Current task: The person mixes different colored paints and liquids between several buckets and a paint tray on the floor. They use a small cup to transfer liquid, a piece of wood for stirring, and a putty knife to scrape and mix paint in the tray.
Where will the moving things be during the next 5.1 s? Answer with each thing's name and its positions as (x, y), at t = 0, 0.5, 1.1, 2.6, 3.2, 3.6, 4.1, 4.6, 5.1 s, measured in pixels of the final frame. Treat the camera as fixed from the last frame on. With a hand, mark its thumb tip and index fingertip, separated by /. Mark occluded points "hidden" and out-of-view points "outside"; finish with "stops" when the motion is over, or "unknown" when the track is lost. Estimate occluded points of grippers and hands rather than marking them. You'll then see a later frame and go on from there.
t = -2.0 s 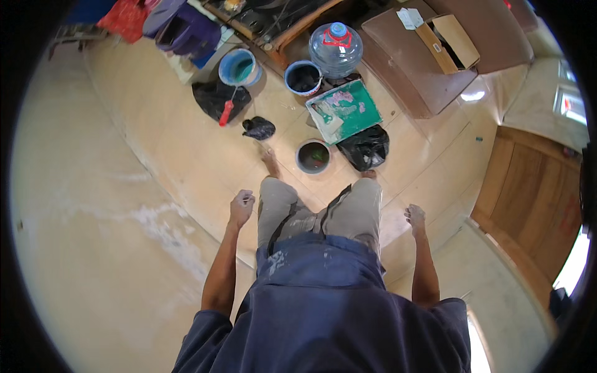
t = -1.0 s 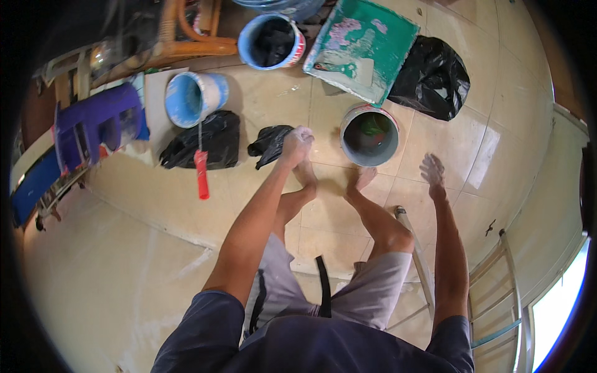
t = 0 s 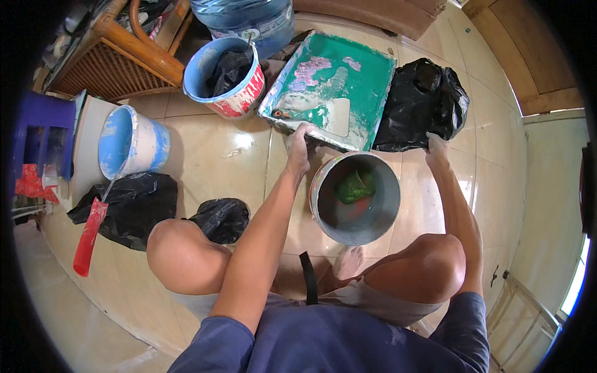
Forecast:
green paint tray: (328, 90) (341, 85) (354, 83) (367, 118) (368, 113) (366, 115) (362, 117) (360, 101) (367, 84)
putty knife: (317, 116) (317, 116) (317, 116) (317, 116) (317, 116) (337, 104) (348, 107) (389, 106) (396, 102)
large black plastic bag: (422, 104) (435, 124) (434, 129) (457, 118) stops
left hand: (307, 124)/(312, 126) (303, 114)/(308, 115) (309, 89)/(312, 95) (316, 95)/(318, 80) (307, 118)/(310, 105) (307, 140)/(296, 132) (322, 148)/(320, 149) (316, 86)/(317, 97) (337, 73)/(336, 70)
right hand: (426, 130)/(430, 130) (465, 159)/(468, 159) (444, 161)/(443, 160) (407, 139)/(406, 134) (353, 121)/(350, 119) (335, 95)/(326, 91) (351, 93)/(346, 89) (397, 125)/(402, 118) (398, 125)/(403, 118)

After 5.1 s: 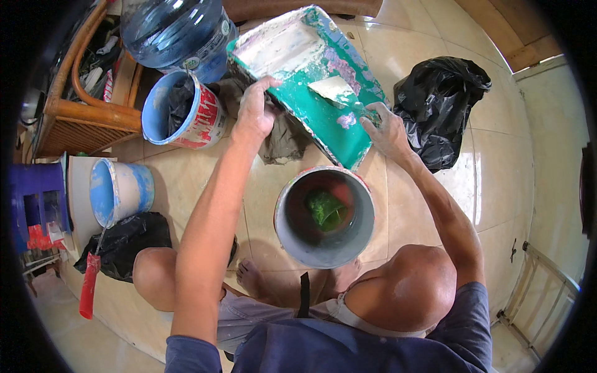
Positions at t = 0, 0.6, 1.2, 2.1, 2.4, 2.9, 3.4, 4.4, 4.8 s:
putty knife: (347, 99) (348, 95) (350, 123) hidden hidden (331, 124) stops
small black plastic bag: (179, 104) (179, 104) (179, 104) (179, 104) (169, 116) (163, 119) (159, 117) (153, 60) (202, 43)
wooden stirring stick: hidden hidden (189, 77) (189, 77) (184, 88) (169, 117) stops
left hand: (275, 81)/(277, 75) (266, 49)/(271, 70) (268, 106)/(259, 102) (145, 104)/(149, 111) (135, 109)/(142, 114) (134, 104)/(142, 107) (116, 98)/(120, 96) (152, 120)/(161, 126) (160, 132)/(162, 131)
right hand: (364, 120)/(370, 109) (373, 118)/(379, 111) (369, 143)/(376, 129) (198, 68)/(207, 63) (194, 75)/(200, 69) (189, 124)/(182, 114) (208, 145)/(200, 138) (137, 29)/(135, 33) (191, 11)/(190, 13)

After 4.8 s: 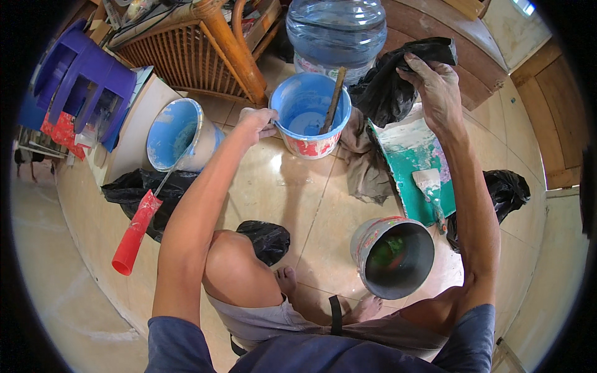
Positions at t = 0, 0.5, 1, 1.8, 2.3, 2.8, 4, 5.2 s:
blue bucket with red label: (311, 114) (321, 120) (317, 120) (302, 117) (316, 120) (326, 123) (318, 119) (320, 118)
small black plastic bag: (394, 82) (422, 90) (434, 115) (397, 126) (405, 124) stops
wooden stirring stick: (333, 101) (333, 101) (333, 101) (333, 101) (333, 101) (351, 126) (424, 174) (424, 174)
left hand: (277, 115)/(277, 114) (283, 129)/(280, 123) (277, 128)/(272, 123) (261, 125)/(258, 124) (277, 129)/(273, 122) (288, 132)/(282, 123) (284, 119)/(280, 119) (303, 118)/(297, 120)
right hand: (411, 56)/(405, 54) (455, 67)/(446, 62) (453, 97)/(446, 96) (410, 113)/(413, 117) (349, 106)/(364, 87) (364, 94)/(363, 94) (404, 256)/(402, 245) (387, 258)/(396, 243)

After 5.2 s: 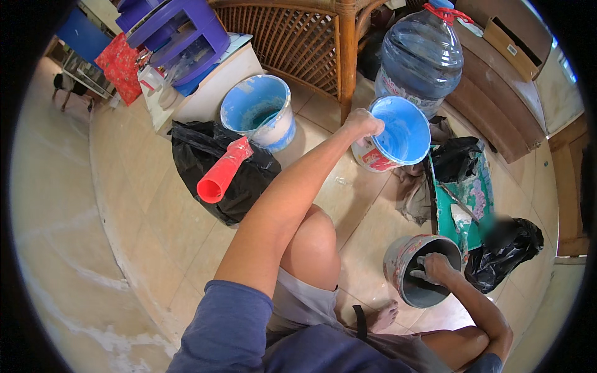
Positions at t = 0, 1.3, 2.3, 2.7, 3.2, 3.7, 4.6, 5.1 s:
blue bucket with red label: (393, 133) (396, 171) (388, 167) (396, 169) (388, 164) (392, 167) stops
green plastic cup: hidden (439, 214) (416, 177) (447, 247) hidden hidden (441, 199) (449, 151)
left hand: (380, 129)/(372, 129) (373, 153)/(372, 147) (369, 150)/(372, 146) (371, 148)/(370, 148) (374, 132)/(368, 134) (370, 131)/(365, 131) (392, 131)/(387, 130) (380, 134)/(368, 137)
right hand: (412, 274)/(422, 264) (452, 222)/(462, 212) (435, 152)/(428, 174) (461, 222)/(467, 240) (404, 272)/(414, 268) (402, 273)/(409, 269) (440, 205)/(451, 188) (419, 167)/(422, 167)

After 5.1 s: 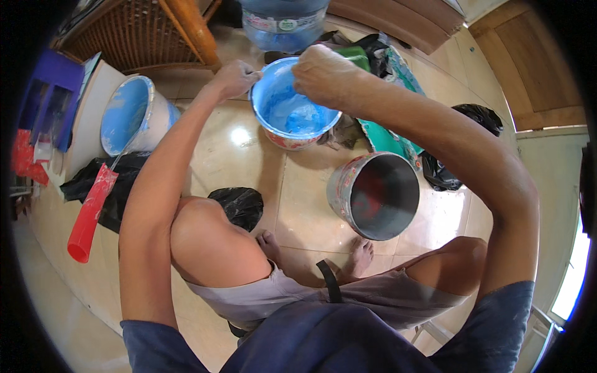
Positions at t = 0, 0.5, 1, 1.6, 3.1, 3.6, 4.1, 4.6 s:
putty knife: (410, 151) (410, 151) (410, 151) (410, 151) (410, 151) (449, 125) (427, 114) (427, 114)
blue bucket with red label: (296, 103) (291, 102) (282, 101) (299, 103) stops
wooden stirring stick: (394, 112) (394, 112) (389, 110) (378, 110) (409, 110) (414, 106) (404, 147) (403, 144)
green plastic cup: (351, 60) (384, 178) (354, 192) stops
left hand: (261, 75)/(250, 84) (260, 71)/(259, 78) (253, 62)/(247, 61) (362, 94)/(360, 87) (385, 140)/(375, 144) (400, 136)/(393, 143) (378, 126)/(375, 130) (377, 123)/(374, 127)
right hand: (314, 89)/(318, 87) (399, 176)/(410, 162) (415, 135)/(418, 130) (411, 124)/(410, 124) (400, 149)/(407, 156) (402, 141)/(404, 155) (410, 174)/(412, 170) (408, 174)/(411, 161)

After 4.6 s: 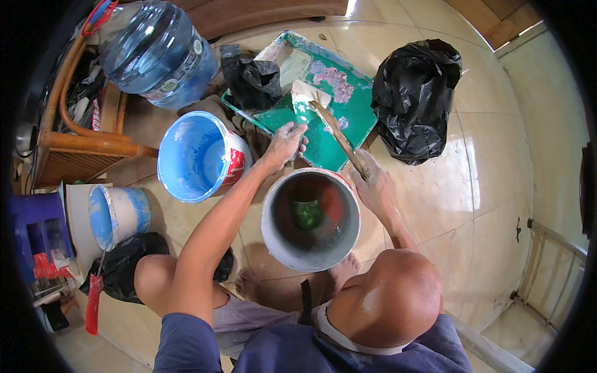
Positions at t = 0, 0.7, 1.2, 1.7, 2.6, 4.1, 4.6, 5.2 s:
wooden stirring stick: (339, 138) (335, 133) (330, 126) (325, 123) (327, 118) (315, 114) (316, 111) (322, 97)
right hand: (357, 171)/(359, 152) (355, 172)/(352, 152) (350, 165)/(347, 147) (345, 160)/(343, 140) (338, 138)/(337, 125) (330, 135)/(325, 122) (330, 133)/(325, 122) (332, 118)/(327, 109)

